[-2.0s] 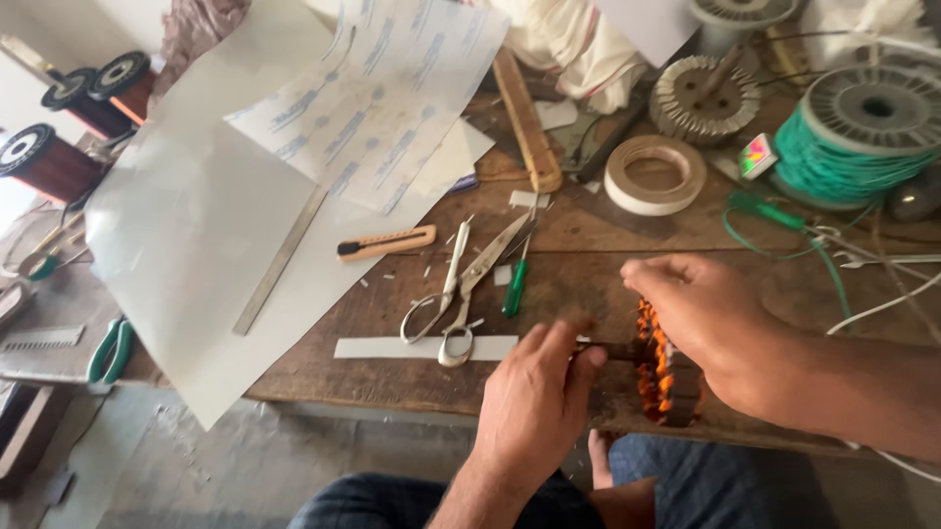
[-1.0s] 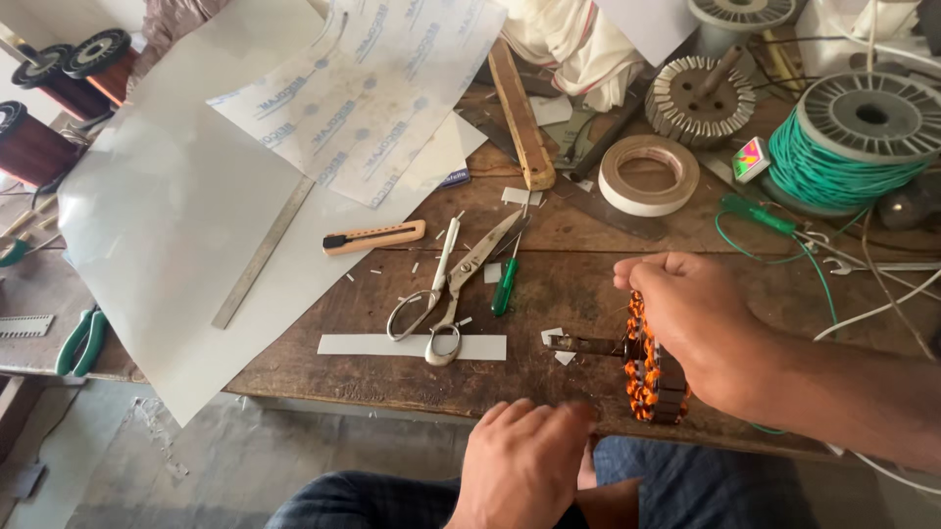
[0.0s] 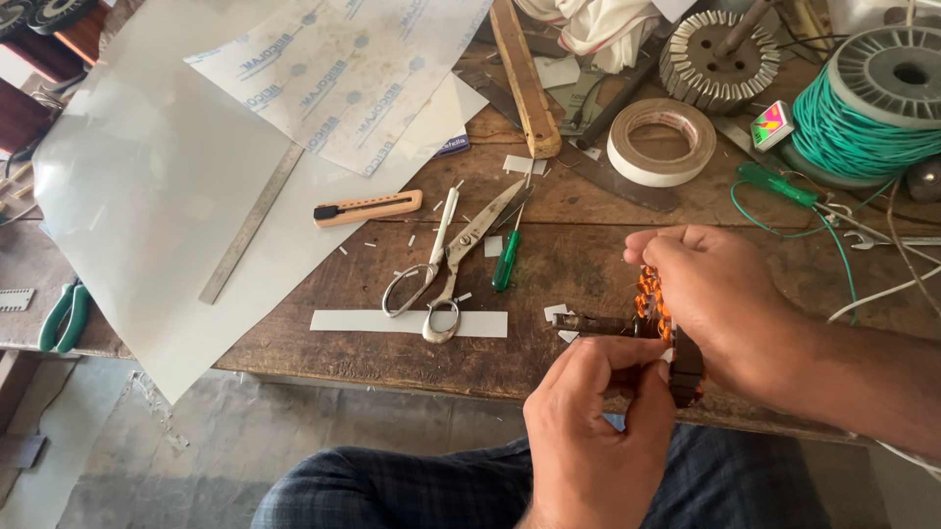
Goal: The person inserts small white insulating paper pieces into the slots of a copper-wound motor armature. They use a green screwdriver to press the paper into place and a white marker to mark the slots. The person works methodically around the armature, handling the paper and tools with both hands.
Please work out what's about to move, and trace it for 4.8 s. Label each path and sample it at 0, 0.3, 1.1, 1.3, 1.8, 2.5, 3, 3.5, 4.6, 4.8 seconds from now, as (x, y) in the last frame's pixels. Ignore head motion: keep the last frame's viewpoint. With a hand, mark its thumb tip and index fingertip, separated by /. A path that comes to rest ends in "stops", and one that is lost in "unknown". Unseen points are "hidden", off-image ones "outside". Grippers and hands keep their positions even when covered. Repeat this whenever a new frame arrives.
copper-wound motor armature: (665, 335) (666, 336) (673, 330) (675, 327) (675, 328) (669, 333) (668, 334) (667, 336) (652, 347) (637, 340)
left hand: (658, 366)/(651, 349) (659, 377)/(663, 357) (668, 358)/(658, 348) (668, 352)/(658, 344) (658, 366)/(658, 346) (655, 372)/(660, 356) (661, 374)/(661, 355) (663, 377)/(668, 358) (647, 368)/(649, 353) (622, 356)/(624, 338)
right hand: (654, 251)/(638, 255) (654, 251)/(638, 255) (662, 249)/(646, 254) (659, 249)/(643, 252) (656, 239)/(641, 243) (654, 246)/(637, 251) (652, 246)/(637, 252) (649, 251)/(633, 254) (634, 256)/(616, 265) (604, 236)/(593, 253)

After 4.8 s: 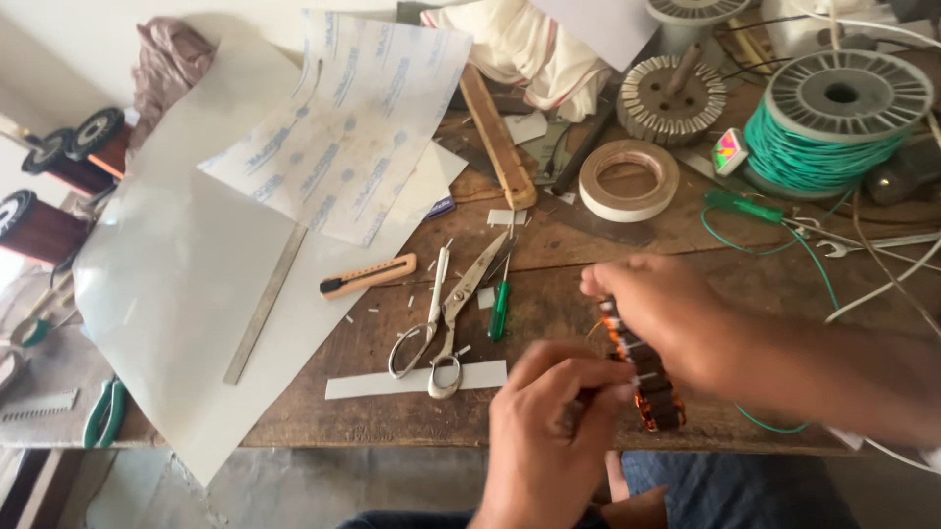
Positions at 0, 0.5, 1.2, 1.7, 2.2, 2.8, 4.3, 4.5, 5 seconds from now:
copper-wound motor armature: (644, 367) (651, 355) (646, 370) (647, 372) (649, 347) (642, 332) (631, 345) stops
small green-handled screwdriver: (503, 292) (503, 292) (503, 292) (503, 292) (503, 292) (503, 292) (536, 478) (545, 468) (606, 468)
small white insulating paper piece: hidden (644, 369) (652, 392) (654, 390) hidden hidden hidden hidden hidden
left hand: (622, 390)/(621, 372) (641, 377)/(628, 359) (629, 397)/(645, 377) (644, 395)/(644, 375) (642, 367)/(636, 351) (456, 284)/(451, 282) (625, 388)/(619, 390) (621, 382)/(618, 382) (625, 402)/(633, 381)
right hand: (595, 270)/(588, 286) (633, 290)/(625, 309) (632, 322)/(632, 325) (629, 312)/(625, 320) (645, 292)/(642, 291) (648, 287)/(645, 292) (637, 299)/(641, 303) stops

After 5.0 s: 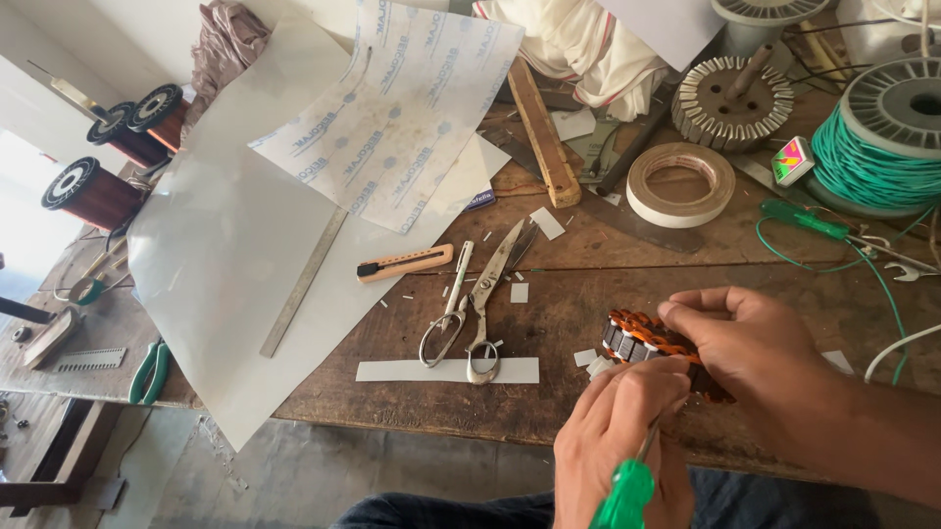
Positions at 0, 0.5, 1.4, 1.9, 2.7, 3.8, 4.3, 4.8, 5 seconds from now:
copper-wound motor armature: (662, 350) (670, 351) (684, 366) (685, 367) (685, 365) (708, 370) (707, 369) (722, 367) (724, 364)
small green-handled screwdriver: (634, 478) (567, 517) (626, 495) (620, 496) (632, 507) (625, 499) (541, 428) (493, 330) (493, 330)
left hand: (659, 412)/(670, 391) (620, 393)/(648, 360) (659, 394)/(675, 385) (662, 397)/(673, 381) (673, 383)/(682, 370) (628, 395)/(617, 363) (548, 322)/(560, 290) (567, 368)/(576, 328) (616, 422)/(602, 392)
right hand: (669, 310)/(675, 313) (683, 304)/(686, 308) (689, 308)/(688, 315) (694, 307)/(689, 312) (691, 305)/(689, 305) (789, 246)/(763, 263) (681, 278)/(677, 293) (691, 268)/(692, 284) (692, 263)/(694, 285)

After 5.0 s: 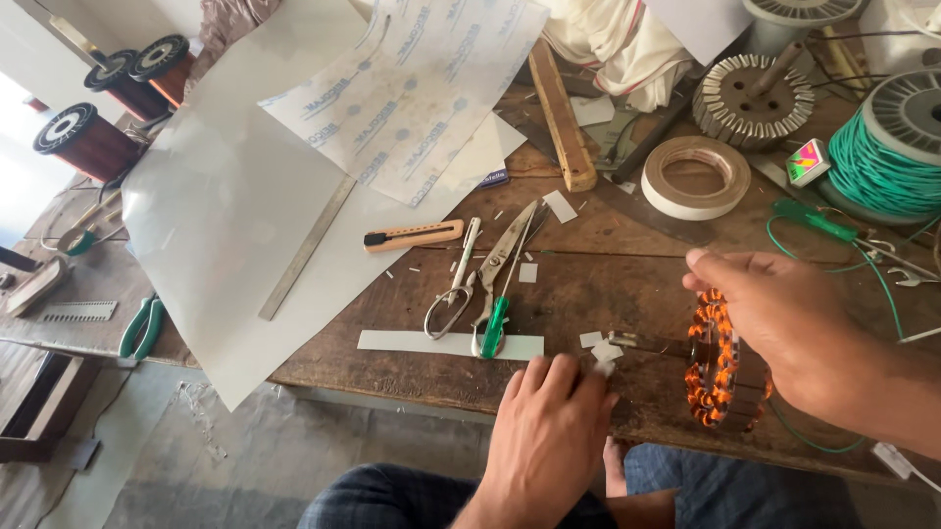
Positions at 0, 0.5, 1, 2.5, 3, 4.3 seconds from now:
copper-wound motor armature: (719, 359) (707, 366) (712, 375) (712, 377) (715, 378) (706, 374)
small white insulating paper piece: (603, 367) (594, 427) (680, 413) (727, 405) stops
left hand: (611, 408)/(598, 378) (602, 445)/(601, 417) (664, 410)/(672, 396) (709, 419)/(712, 395) (709, 420)/(716, 402) (714, 419)/(710, 404)
right hand: (696, 258)/(695, 281) (682, 264)/(685, 290) (685, 269)/(686, 296) (683, 267)/(681, 290) (685, 269)/(678, 296) (676, 274)/(678, 303)

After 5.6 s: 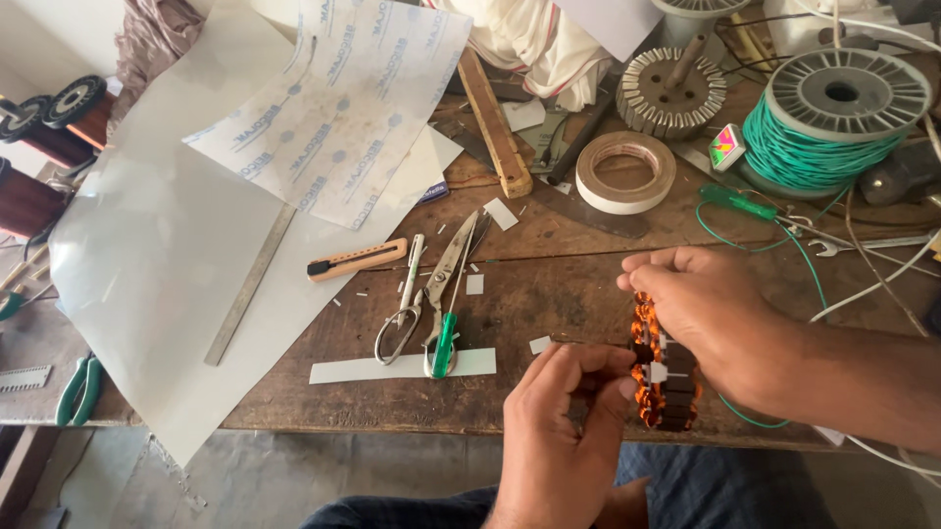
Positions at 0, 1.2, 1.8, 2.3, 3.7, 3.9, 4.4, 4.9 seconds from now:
copper-wound motor armature: (662, 364) (655, 367) (631, 353) (649, 372) (656, 373) (643, 367) (635, 351) (657, 361)
small white insulating paper piece: (657, 372) (652, 354) (654, 377) (658, 399) (666, 401) hidden hidden hidden
left hand: (628, 386)/(621, 362) (649, 368)/(629, 381) (647, 380)/(622, 369) (648, 405)/(639, 397) (658, 403)/(659, 380) (633, 391)/(613, 339) (603, 404)/(587, 404) (595, 374)/(588, 352)
right hand: (644, 274)/(634, 273) (621, 273)/(610, 278) (644, 286)/(632, 302) (619, 298)/(624, 318) (631, 300)/(632, 319) (635, 309)/(638, 323) (651, 296)/(643, 313) (638, 231)/(627, 248)

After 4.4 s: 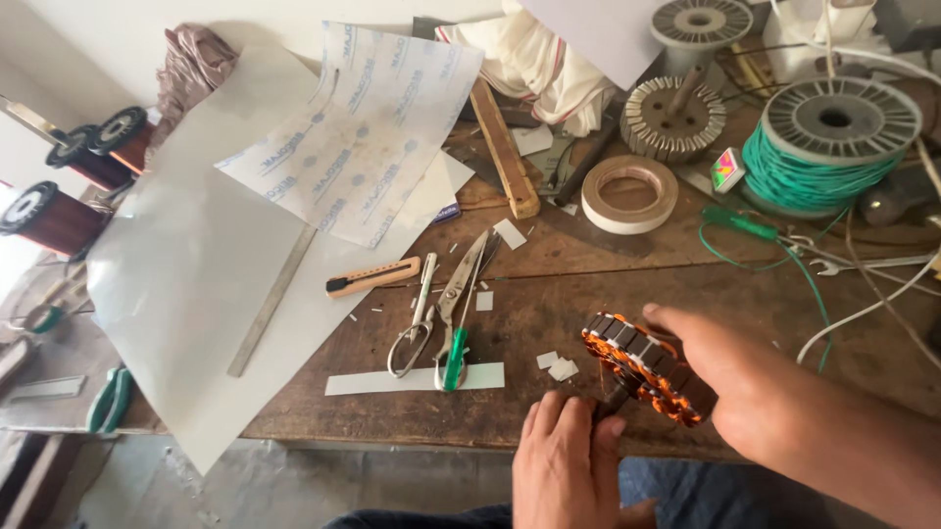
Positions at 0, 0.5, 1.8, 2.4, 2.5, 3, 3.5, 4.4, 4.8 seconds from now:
copper-wound motor armature: (644, 369) (664, 378) (663, 391) (664, 394) (665, 392) (666, 398) (667, 390) (676, 365) (669, 376)
left hand: (612, 421)/(596, 421) (602, 390)/(595, 369) (665, 440)/(646, 434) (668, 442)/(653, 432) (670, 442)/(651, 430) (665, 445)/(651, 441) (670, 431)/(652, 421) (597, 456)/(558, 394) (588, 453)/(578, 431)
right hand: (659, 315)/(652, 331) (644, 250)/(634, 267) (609, 288)/(619, 312) (608, 291)/(619, 311) (607, 288)/(615, 307) (606, 294)/(616, 311) (620, 290)/(627, 304) (631, 268)/(636, 284) (622, 276)/(627, 295)

